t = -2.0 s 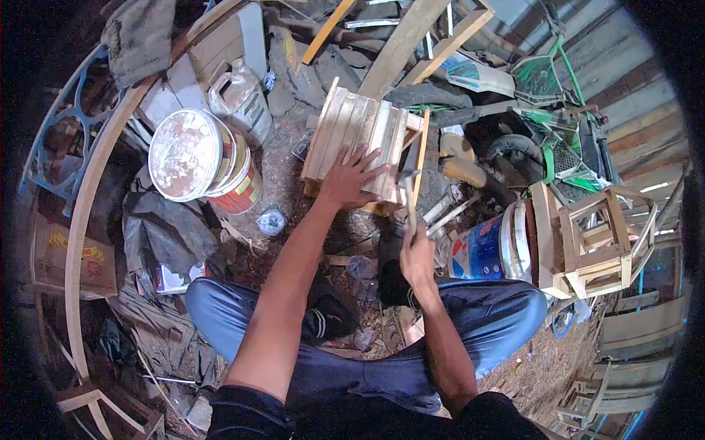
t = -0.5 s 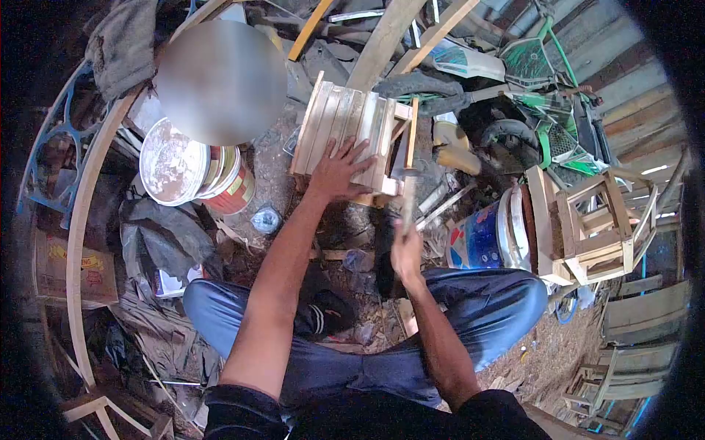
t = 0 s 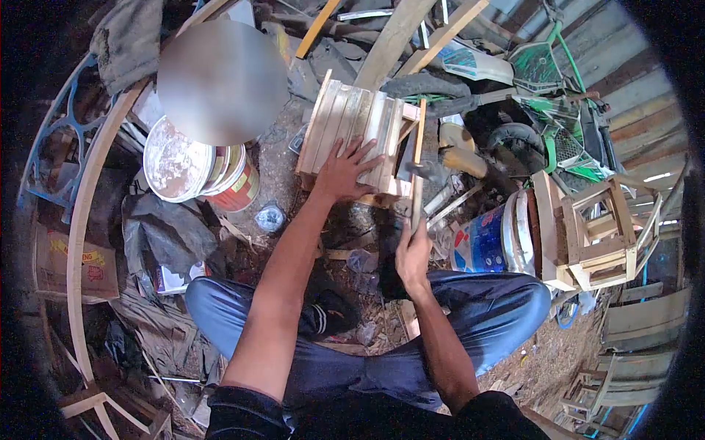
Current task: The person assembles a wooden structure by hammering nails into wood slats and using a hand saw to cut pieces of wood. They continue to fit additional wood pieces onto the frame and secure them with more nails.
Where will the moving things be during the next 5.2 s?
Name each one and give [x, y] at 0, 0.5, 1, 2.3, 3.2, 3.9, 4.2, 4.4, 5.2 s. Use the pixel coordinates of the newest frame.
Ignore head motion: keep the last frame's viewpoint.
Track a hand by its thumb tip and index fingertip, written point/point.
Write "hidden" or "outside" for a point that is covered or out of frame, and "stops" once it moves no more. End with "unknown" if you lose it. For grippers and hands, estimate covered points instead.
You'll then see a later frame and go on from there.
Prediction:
slatted wooden crate: [361, 137] [361, 137] [361, 137] [356, 141] [327, 136] stops
hammer with wooden handle: [418, 196] [413, 198] [406, 196] [416, 169] [401, 161] [427, 247] [399, 271] stops
long thin wood strip: [453, 206] [453, 206] [453, 206] [453, 206] [453, 206] [453, 206] [453, 206] [457, 218] [475, 178]
right hand: [404, 221]/[407, 226] [407, 222]/[411, 224] [405, 220]/[410, 221] [400, 174]/[405, 178] [386, 165]/[390, 163] [420, 259]/[423, 263] [403, 276]/[405, 267] [418, 269]/[422, 263] [409, 223]/[405, 218]

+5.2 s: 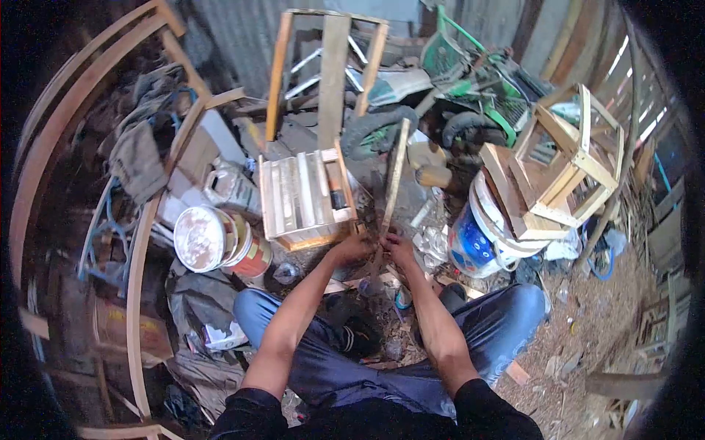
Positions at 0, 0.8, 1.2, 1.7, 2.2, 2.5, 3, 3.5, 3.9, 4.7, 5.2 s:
slatted wooden crate: [306, 198] [306, 198] [306, 198] [306, 198] [312, 191] [323, 199] [337, 225] [338, 225] [330, 204] [329, 179] [325, 186]
long thin wood strip: [394, 181] [328, 155] [375, 158] [390, 201] [390, 228] stops
left hand: [375, 252]/[377, 243] [336, 193]/[338, 186] [275, 212]/[270, 206] [267, 223]/[262, 227] [280, 222]/[274, 226] [263, 188]/[268, 194] [284, 205]/[281, 206] [304, 249]/[299, 249] [267, 195]/[279, 202] [291, 207]/[285, 198] [292, 217]/[288, 213]
right hand: [382, 238]/[380, 236] [367, 197]/[364, 193] [382, 196]/[391, 198] [400, 240]/[403, 238] [354, 229]/[360, 219] [364, 190]/[367, 182] [366, 196]/[367, 185] [386, 214]/[386, 231] [381, 179]/[373, 189] [374, 188]/[373, 171] [375, 195]/[375, 182]

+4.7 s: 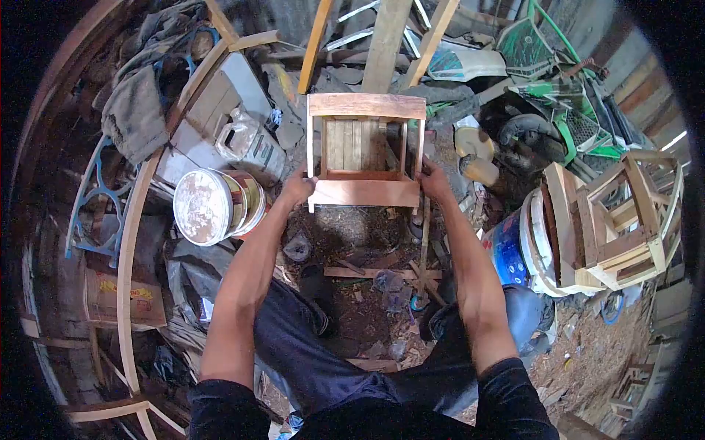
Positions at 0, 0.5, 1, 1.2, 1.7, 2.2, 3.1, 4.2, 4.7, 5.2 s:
slatted wooden crate: [365, 151] [360, 159] [362, 156] [364, 153] [365, 152] [364, 154] [370, 172] [368, 179] [366, 207] [364, 182]
left hand: [316, 181]/[310, 167] [315, 192]/[311, 185] [314, 185]/[306, 180] [302, 168]/[297, 172] [308, 177]/[299, 173] [312, 192]/[305, 164] [324, 148]/[330, 120] [331, 160]/[325, 146] [311, 185]/[313, 194] [298, 146]/[321, 157]
right hand: [417, 174]/[419, 154] [417, 185]/[419, 168] [416, 181]/[417, 168] [417, 177]/[419, 164] [419, 177]/[421, 166] [417, 175]/[419, 166] [416, 203]/[422, 195] [419, 157]/[413, 145] [420, 202]/[421, 213] [416, 198]/[420, 201]

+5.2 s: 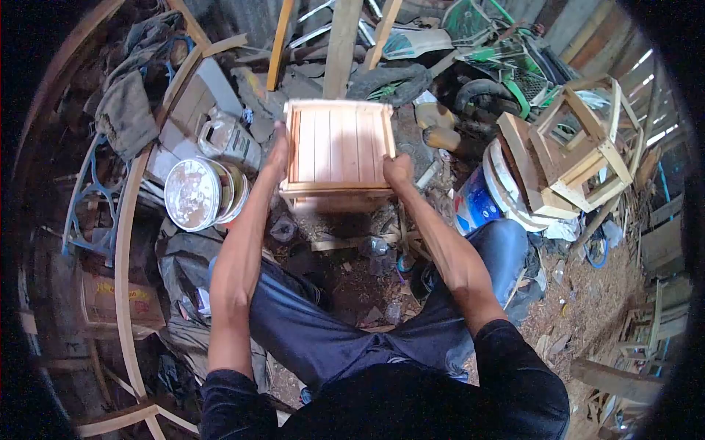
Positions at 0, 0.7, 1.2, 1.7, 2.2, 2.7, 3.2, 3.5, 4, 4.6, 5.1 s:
slatted wooden crate: [337, 152] [340, 172] [333, 155] stops
long thin wood strip: [401, 214] [401, 214] [401, 214] [401, 214] [405, 161] [380, 134] [392, 136] [403, 130] [404, 135] [400, 119] [399, 114]
left hand: [277, 124]/[296, 135] [284, 149]/[299, 162] [311, 170]/[296, 172] [348, 174]/[348, 149] [354, 177]/[354, 157] [369, 186]/[371, 163] [375, 195]/[380, 165] stops
right hand: [384, 157]/[389, 161] [401, 153]/[389, 162] [380, 171]/[380, 161] [399, 205]/[404, 205] [402, 198]/[398, 203] [380, 196]/[381, 189] [380, 199]/[381, 194] [382, 195]/[382, 193] [384, 208]/[383, 208] [385, 197]/[389, 192] [383, 187]/[387, 183]

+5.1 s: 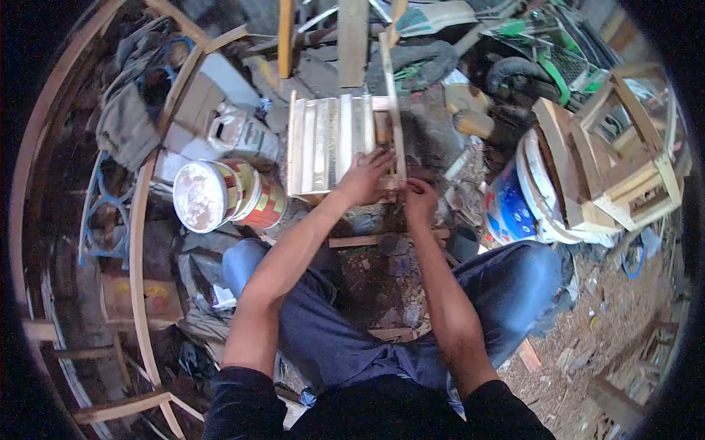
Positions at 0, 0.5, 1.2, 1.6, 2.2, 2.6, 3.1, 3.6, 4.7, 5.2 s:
long thin wood strip: [393, 108] [394, 108] [384, 106] [396, 110] [385, 111] [385, 107] [388, 107] [381, 108] stops
left hand: [388, 193]/[394, 157] [384, 195]/[392, 165] [379, 195]/[385, 166] [379, 197]/[387, 167] [377, 199]/[386, 167] [373, 196]/[390, 164] [373, 197]/[392, 164] [371, 197]/[384, 167] [371, 192]/[376, 168] [372, 191]/[378, 162]
right hand: [400, 184]/[405, 179] [400, 184]/[406, 178] [390, 187]/[396, 176] [389, 190]/[397, 180] [395, 189]/[401, 177] [394, 192]/[398, 177] [401, 193]/[396, 178] [394, 196]/[389, 183] [390, 182]/[391, 170] [381, 176]/[386, 174]

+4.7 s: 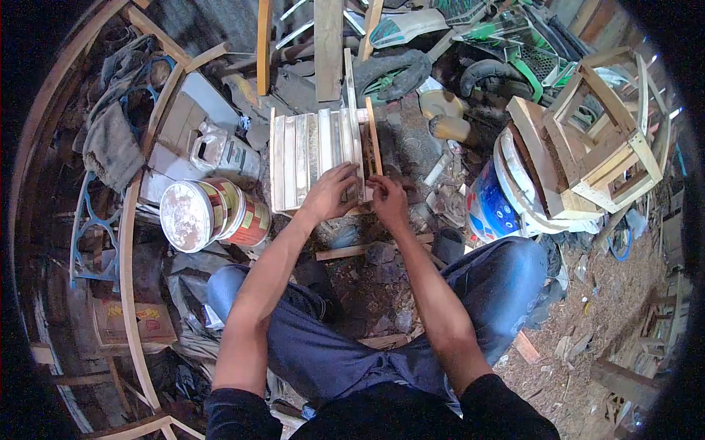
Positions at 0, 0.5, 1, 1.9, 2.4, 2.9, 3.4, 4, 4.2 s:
long thin wood strip: [355, 121] [355, 119] [354, 119] [427, 171] [430, 172] [427, 196] stops
flat pale wood slat: hidden hidden hidden hidden hidden [534, 294] [539, 281] [647, 262] [659, 250]
right hand: [372, 190]/[372, 179] [362, 186]/[367, 184] [360, 184]/[366, 180] [431, 225]/[427, 226] [552, 246]/[546, 239] [541, 287]/[539, 286] [537, 285]/[538, 283] [658, 283]/[667, 286] unknown

